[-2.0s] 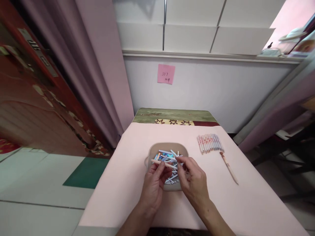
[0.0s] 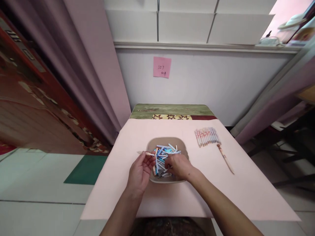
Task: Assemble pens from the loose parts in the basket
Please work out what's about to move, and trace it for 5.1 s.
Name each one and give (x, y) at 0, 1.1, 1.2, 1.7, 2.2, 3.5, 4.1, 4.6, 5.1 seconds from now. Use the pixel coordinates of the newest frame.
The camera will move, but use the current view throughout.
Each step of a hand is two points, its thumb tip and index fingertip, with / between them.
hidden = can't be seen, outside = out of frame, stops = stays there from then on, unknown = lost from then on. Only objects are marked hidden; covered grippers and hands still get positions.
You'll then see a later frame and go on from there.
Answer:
cream pen barrel: (147, 153) (154, 129) (155, 123) (162, 120) (160, 129) (144, 137) (146, 138) (144, 136) (150, 138)
orange patterned pen top section: hidden hidden hidden hidden hidden hidden hidden (163, 149) (173, 138)
left hand: (146, 153)/(149, 153) (154, 127)/(156, 128) (156, 123)/(157, 123) (164, 120)/(165, 119) (164, 130)/(165, 127) (144, 136)/(145, 136) (146, 136)/(147, 137) (146, 136)/(147, 136) (154, 138)/(155, 137)
right hand: (170, 170)/(167, 169) (152, 167)/(152, 163) (155, 166)/(154, 164) (174, 167)/(168, 163) (194, 130)/(192, 127) (165, 153)/(160, 151) (174, 163)/(167, 160) (165, 154)/(166, 156) (178, 141)/(177, 139)

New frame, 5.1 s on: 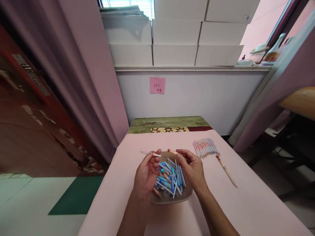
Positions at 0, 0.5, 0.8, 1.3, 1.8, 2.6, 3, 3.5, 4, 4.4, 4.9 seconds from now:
cream pen barrel: (150, 154) (152, 158) (145, 159) (147, 159) (147, 159) (149, 160) (157, 160) (164, 163) (165, 163) (155, 159) (143, 160)
orange patterned pen top section: (173, 152) (162, 155) (152, 152) (153, 152) (153, 153) (155, 154) (165, 157) (171, 160) (174, 161) (161, 154) (149, 153)
left hand: (154, 154)/(155, 153) (157, 152)/(158, 152) (149, 153)/(149, 153) (150, 153)/(151, 153) (151, 154)/(151, 153) (155, 156)/(154, 155) (163, 156)/(164, 157) (171, 159)/(171, 161) (172, 158)/(175, 162) (161, 154)/(163, 155) (147, 155)/(149, 153)
right hand: (178, 155)/(177, 154) (171, 160)/(170, 155) (171, 189)/(166, 191) (169, 184)/(166, 185) (166, 183)/(165, 184) (160, 187)/(160, 183) (177, 159)/(178, 159) (178, 161)/(181, 158) (179, 163)/(177, 157) (177, 163)/(173, 157) (165, 184)/(163, 186)

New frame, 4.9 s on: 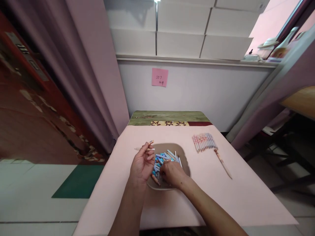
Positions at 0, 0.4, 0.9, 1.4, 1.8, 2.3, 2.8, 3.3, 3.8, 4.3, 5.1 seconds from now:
cream pen barrel: (144, 149) (145, 150) (146, 150) (145, 151) (145, 151) (149, 151) (161, 154) (164, 154) (166, 153) (166, 152) (192, 148)
orange patterned pen top section: (150, 143) (151, 144) (152, 145) (151, 144) (151, 144) (155, 145) (167, 149) (169, 147) (170, 146) (170, 145) (168, 145)
left hand: (148, 144)/(150, 143) (149, 146)/(151, 144) (150, 146)/(151, 145) (150, 146)/(151, 145) (150, 146)/(151, 145) (154, 146)/(155, 146) (167, 150)/(166, 151) (166, 149)/(169, 148) (171, 148)/(171, 147) (170, 148)/(173, 143) (166, 149)/(168, 146)
right hand: (163, 173)/(162, 174) (155, 175)/(159, 173) (164, 168)/(162, 170) (168, 164)/(167, 167) (161, 170)/(161, 171) (166, 158)/(165, 159) (177, 150)/(174, 149) (182, 149)/(180, 144) (177, 155)/(176, 153) (172, 155)/(173, 151) (196, 150)/(193, 148)

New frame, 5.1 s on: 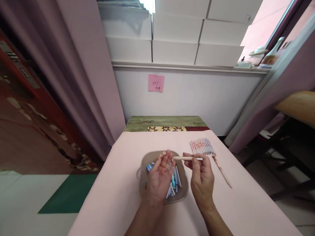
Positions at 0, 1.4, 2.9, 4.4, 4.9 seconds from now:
cream pen barrel: (188, 158) (182, 169) (179, 168) (186, 166) (185, 165)
orange patterned pen top section: (163, 154) (164, 157) (164, 157) (182, 152) (181, 152)
left hand: (162, 159)/(164, 156) (170, 159)/(170, 160) (170, 159)/(172, 159) (160, 182)/(167, 177) (151, 162)/(156, 160)
right hand: (192, 160)/(190, 158) (179, 169)/(179, 169) (179, 169)/(180, 171) (186, 167)/(185, 169) (185, 168)/(184, 168)

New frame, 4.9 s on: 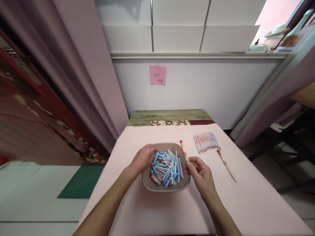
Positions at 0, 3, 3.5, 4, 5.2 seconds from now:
cream pen barrel: (187, 159) (179, 140) (180, 145) (181, 148) (209, 158)
orange patterned pen top section: (183, 147) (175, 132) (173, 138) (172, 142) (202, 149)
beige plastic basket: (166, 167) (162, 144) stops
left hand: (153, 156)/(158, 154) (159, 142)/(159, 143) (159, 134)/(160, 133) (163, 135)/(163, 135) (178, 153)/(174, 151)
right hand: (187, 162)/(186, 163) (181, 143)/(180, 147) (181, 147)/(179, 151) (182, 153)/(181, 156) (210, 163)/(209, 163)

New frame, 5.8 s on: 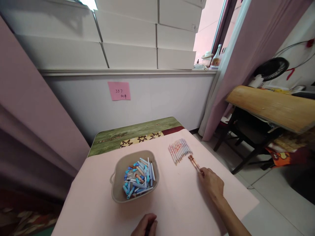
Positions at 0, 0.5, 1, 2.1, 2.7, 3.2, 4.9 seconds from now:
cream pen barrel: (199, 170) (198, 171) (200, 177) stops
beige plastic basket: (135, 176) (135, 176) (135, 180) (138, 193) stops
right hand: (201, 172)/(201, 173) (197, 173)/(197, 173) (151, 197)/(147, 193) (150, 183)/(150, 182) (139, 191)/(142, 183) (138, 188)/(140, 184) unknown

